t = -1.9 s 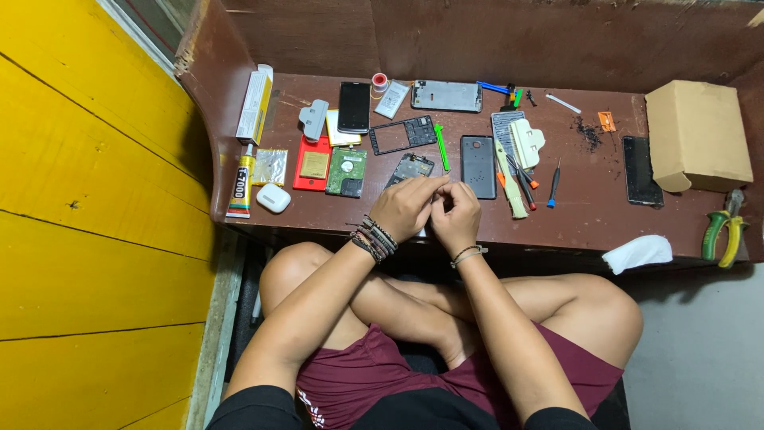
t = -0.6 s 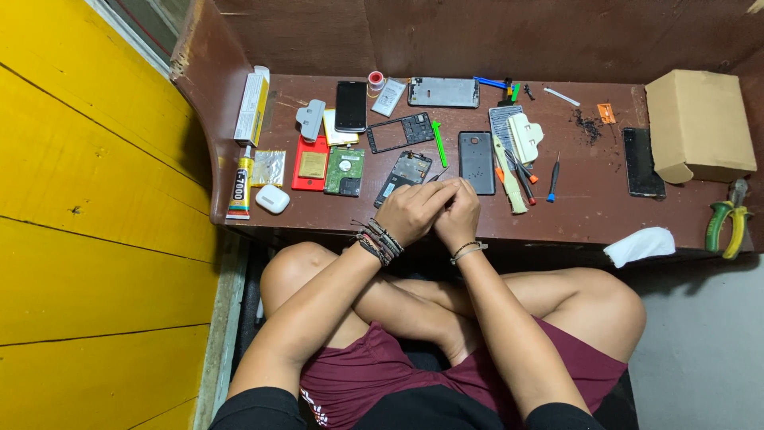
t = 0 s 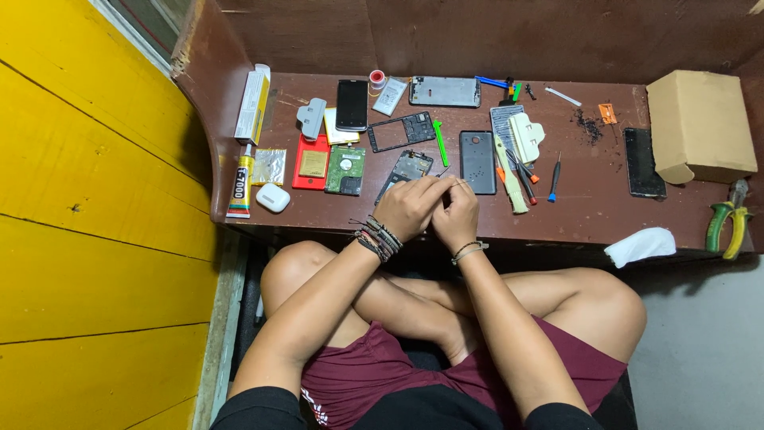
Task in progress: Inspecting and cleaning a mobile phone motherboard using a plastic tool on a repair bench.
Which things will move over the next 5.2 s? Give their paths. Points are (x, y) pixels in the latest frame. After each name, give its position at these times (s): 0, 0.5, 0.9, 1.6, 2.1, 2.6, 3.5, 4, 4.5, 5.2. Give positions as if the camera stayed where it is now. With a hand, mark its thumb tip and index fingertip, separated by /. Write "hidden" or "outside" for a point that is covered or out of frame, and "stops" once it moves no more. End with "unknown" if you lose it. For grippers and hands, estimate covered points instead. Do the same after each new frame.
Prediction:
left hand: (439, 193)/(453, 176) (434, 193)/(452, 175) (431, 193)/(451, 174) (426, 190)/(447, 169) (412, 175)/(427, 151) stops
right hand: (437, 188)/(436, 193) (441, 184)/(434, 190) (443, 181)/(435, 190) (473, 173)/(458, 181) (494, 173)/(498, 166) (495, 176)/(503, 167) (495, 177)/(503, 174) (500, 171)/(505, 166) (489, 180)/(498, 174) (506, 194)/(515, 188)

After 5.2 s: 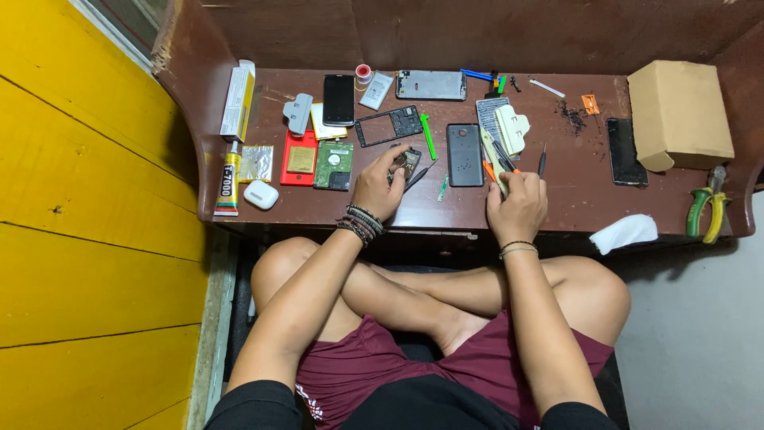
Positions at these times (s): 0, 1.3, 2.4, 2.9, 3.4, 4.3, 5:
pale green plastic cleaning brush: (498, 168) (468, 183) (462, 168) (429, 174) (423, 168) (417, 175) (426, 174)
small green phone motherboard: (396, 167) (397, 166) (397, 169) (400, 178) (402, 183) stops
left hand: (397, 171)/(408, 146) (392, 167)/(388, 155) (390, 166)/(391, 147) (385, 161)/(398, 150) (383, 158)/(408, 160) stops
right hand: (493, 187)/(501, 181) (442, 175)/(452, 167) (443, 166)/(441, 158) (413, 174)/(409, 168) (418, 170)/(415, 167) (410, 180)/(407, 173) (426, 171)/(420, 168)

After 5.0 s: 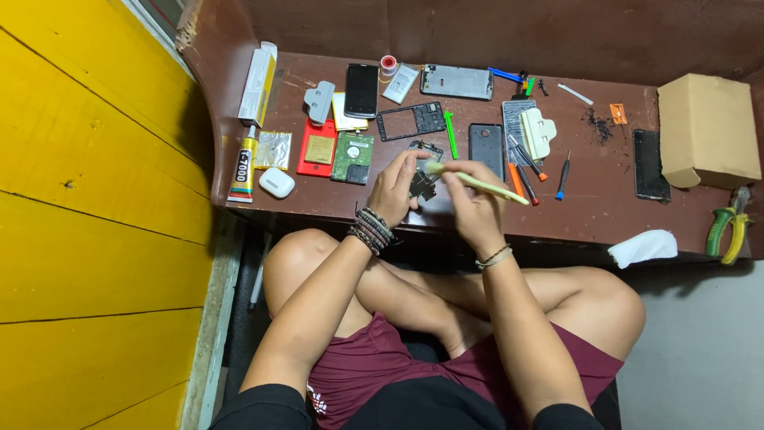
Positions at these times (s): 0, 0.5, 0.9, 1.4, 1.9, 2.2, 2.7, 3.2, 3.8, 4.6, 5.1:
pale green plastic cleaning brush: (475, 184) (464, 180) (473, 186) (474, 195) (467, 184) (465, 184) (482, 180) (469, 187) (473, 197) (450, 191) (470, 181)
left hand: (408, 158)/(429, 157) (398, 151)/(421, 149) (393, 151)/(416, 151) (400, 150)/(418, 150) (412, 158)/(429, 160) (413, 160)/(431, 161) (412, 161)/(430, 163) (416, 163)/(435, 164) (412, 164)/(427, 163) (391, 153)/(425, 151) (401, 157)/(426, 155)
right hand: (447, 172)/(441, 168) (444, 173)/(440, 169) (452, 176)/(445, 172) (443, 188)/(442, 180) (449, 179)/(444, 174) (442, 179)/(439, 174) (454, 174)/(451, 166) (436, 187)/(435, 179) (441, 190)/(439, 183) (421, 184)/(419, 180) (444, 170)/(440, 166)

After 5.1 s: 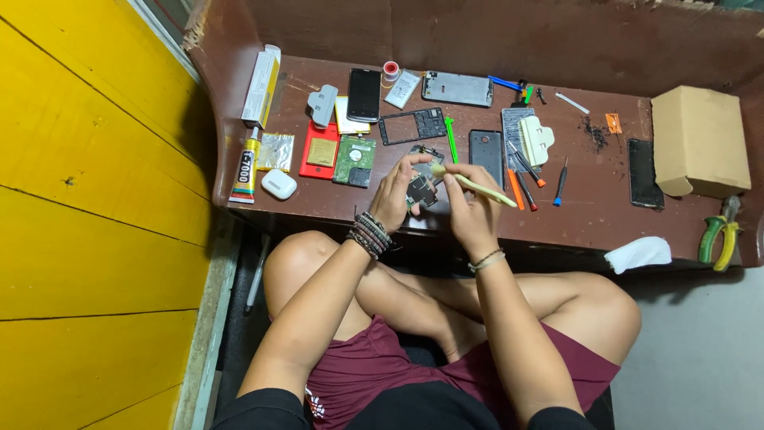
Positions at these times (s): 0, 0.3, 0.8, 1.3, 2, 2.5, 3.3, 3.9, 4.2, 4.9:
pale green plastic cleaning brush: (473, 186) (472, 188) (471, 196) (455, 195) (469, 185) (476, 192) (466, 204) (479, 188) (474, 182) (463, 191)
right hand: (447, 175)/(443, 171) (447, 178)/(443, 173) (446, 190)/(441, 187) (433, 191)/(428, 186) (445, 178)/(441, 173) (448, 184)/(447, 177) (432, 191)/(428, 186) (456, 178)/(452, 172) (454, 172)/(450, 166) (442, 181)/(435, 178)

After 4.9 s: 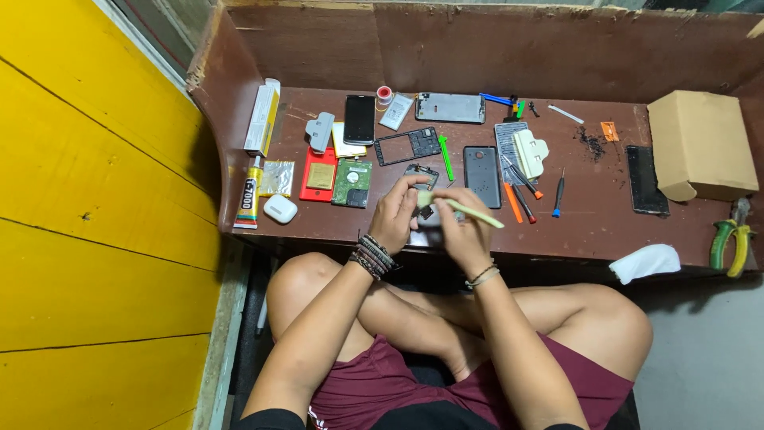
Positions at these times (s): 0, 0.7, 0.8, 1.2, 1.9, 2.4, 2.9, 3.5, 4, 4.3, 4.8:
pale green plastic cleaning brush: (460, 208) (470, 206) (485, 210) (479, 213) (454, 213) (476, 200) (496, 196) (471, 202) (482, 196) (497, 195) (478, 206)
small green phone motherboard: (421, 207) (413, 202) (411, 200) (410, 199) (414, 189) (425, 195) (420, 186) stops
left hand: (410, 190)/(425, 183) (399, 183)/(418, 176) (394, 180)/(415, 176) (391, 177)/(416, 177) (410, 184)/(408, 169) (422, 193)/(413, 181) (416, 192)/(412, 181) (417, 197)/(419, 178) (418, 201)/(423, 182) (417, 201)/(421, 182) (413, 196)/(416, 179)
right hand: (439, 199)/(431, 197) (447, 201)/(443, 198) (457, 202)/(454, 194) (451, 205)/(449, 198) (432, 218)/(429, 208) (444, 198)/(444, 199) (471, 186)/(468, 180) (449, 195)/(445, 188) (459, 187)/(456, 179) (476, 182)/(473, 174) (457, 197)/(454, 188)

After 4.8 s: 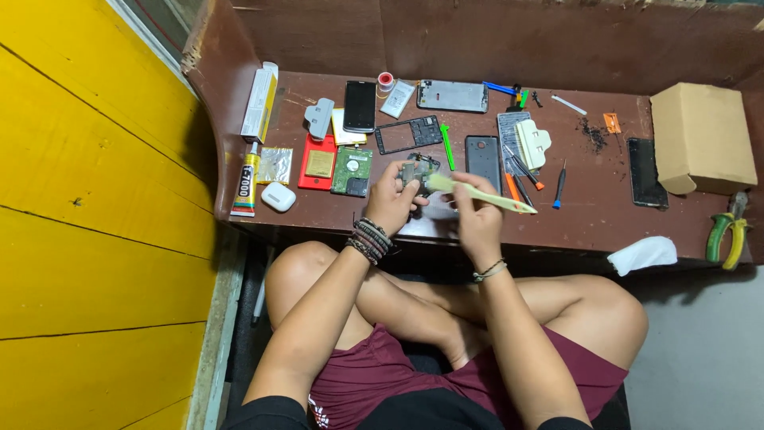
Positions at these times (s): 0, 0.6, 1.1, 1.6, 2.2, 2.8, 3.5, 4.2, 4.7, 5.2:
pale green plastic cleaning brush: (479, 195) (487, 196) (477, 200) (460, 202) (477, 204) (502, 184) (480, 189) (468, 194) (500, 206) (497, 202)
left hand: (412, 183)/(415, 165) (411, 183)/(413, 160) (410, 180)/(411, 161) (411, 181)/(413, 161) (408, 180)/(412, 160) (412, 182)/(417, 163) (424, 189)/(442, 183) (434, 187)/(434, 191) (428, 185)/(427, 188) (425, 186)/(425, 185)
right hand: (457, 185)/(454, 176) (468, 185)/(464, 176) (454, 185)/(450, 176) (441, 192)/(438, 183) (456, 189)/(451, 180) (478, 172)/(474, 162) (466, 185)/(453, 189) (452, 188)/(446, 204) (494, 193)/(477, 187) (470, 190)/(467, 181)

